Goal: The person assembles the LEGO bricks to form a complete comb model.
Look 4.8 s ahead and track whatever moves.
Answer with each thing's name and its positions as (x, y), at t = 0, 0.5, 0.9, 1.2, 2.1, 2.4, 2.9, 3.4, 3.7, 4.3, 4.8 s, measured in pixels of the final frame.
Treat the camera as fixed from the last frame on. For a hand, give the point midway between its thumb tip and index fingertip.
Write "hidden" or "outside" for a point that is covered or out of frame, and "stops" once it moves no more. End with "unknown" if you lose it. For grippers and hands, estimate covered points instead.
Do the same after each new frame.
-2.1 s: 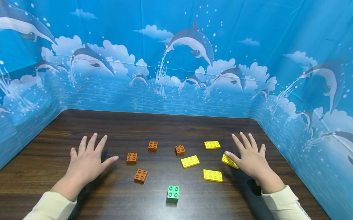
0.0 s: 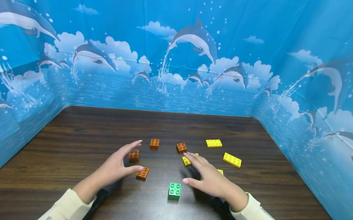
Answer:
brown 2x2 brick: (143, 174) (143, 174) (143, 174) (143, 174) (142, 173) (143, 173) (142, 172) (144, 172) (147, 171) (153, 170) (160, 174)
left hand: (138, 153) (142, 162) (143, 170) (142, 172) (141, 174) (141, 174) (140, 173) (143, 173) (146, 171) (153, 172) (160, 175)
right hand: (180, 166) (173, 177) (171, 187) (171, 189) (171, 193) stops

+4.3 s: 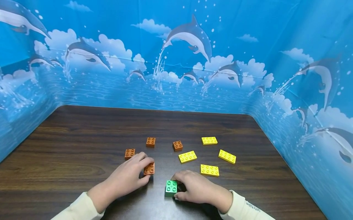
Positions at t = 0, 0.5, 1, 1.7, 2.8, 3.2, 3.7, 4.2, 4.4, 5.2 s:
brown 2x2 brick: (149, 169) (156, 173) (162, 177) (169, 183) (171, 184) stops
left hand: (149, 170) (156, 173) (162, 179) (168, 185) stops

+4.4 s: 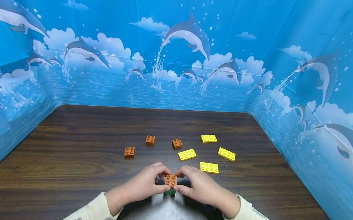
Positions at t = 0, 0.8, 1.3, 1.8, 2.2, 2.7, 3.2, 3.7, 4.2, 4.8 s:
yellow 2x4 plate: (209, 167) (209, 167) (209, 167) (209, 167) (209, 167) (209, 167) (207, 166) (207, 166) (204, 165) (194, 162)
right hand: (170, 183) (172, 184) (172, 184) (180, 170) (193, 161) (201, 162) (203, 168) (204, 170) (201, 168) (190, 165)

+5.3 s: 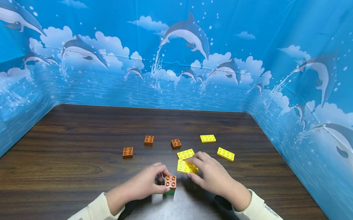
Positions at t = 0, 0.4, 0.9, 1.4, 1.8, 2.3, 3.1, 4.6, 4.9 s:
yellow 2x4 plate: (188, 167) (183, 171) (179, 177) (176, 180) (176, 181) stops
left hand: (166, 185) (166, 185) (165, 184) (165, 185) (165, 184) (168, 183) (167, 181) (156, 165) (144, 153)
right hand: (182, 169) (178, 173) (174, 178) (172, 181) stops

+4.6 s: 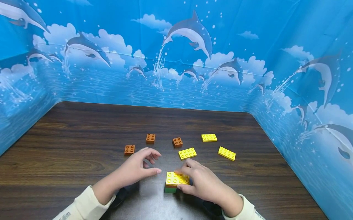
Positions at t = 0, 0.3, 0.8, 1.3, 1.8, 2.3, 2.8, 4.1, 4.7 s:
brown 2x2 brick: (130, 150) (130, 150) (130, 150) (130, 150) (130, 150) (129, 151) (130, 151) (148, 148) (160, 160)
left hand: (158, 163) (146, 151) (131, 142) (125, 142) (126, 148) (126, 151) (126, 153) (146, 149) (158, 162)

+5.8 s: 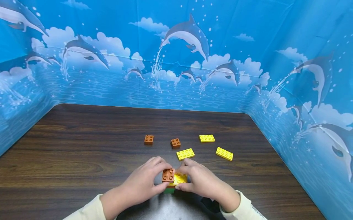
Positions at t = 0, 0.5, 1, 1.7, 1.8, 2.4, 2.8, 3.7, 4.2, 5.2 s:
right hand: (171, 182) (171, 182) (171, 182) (169, 176) (169, 176) (169, 177) (169, 177) (173, 157) (176, 154) (180, 156)

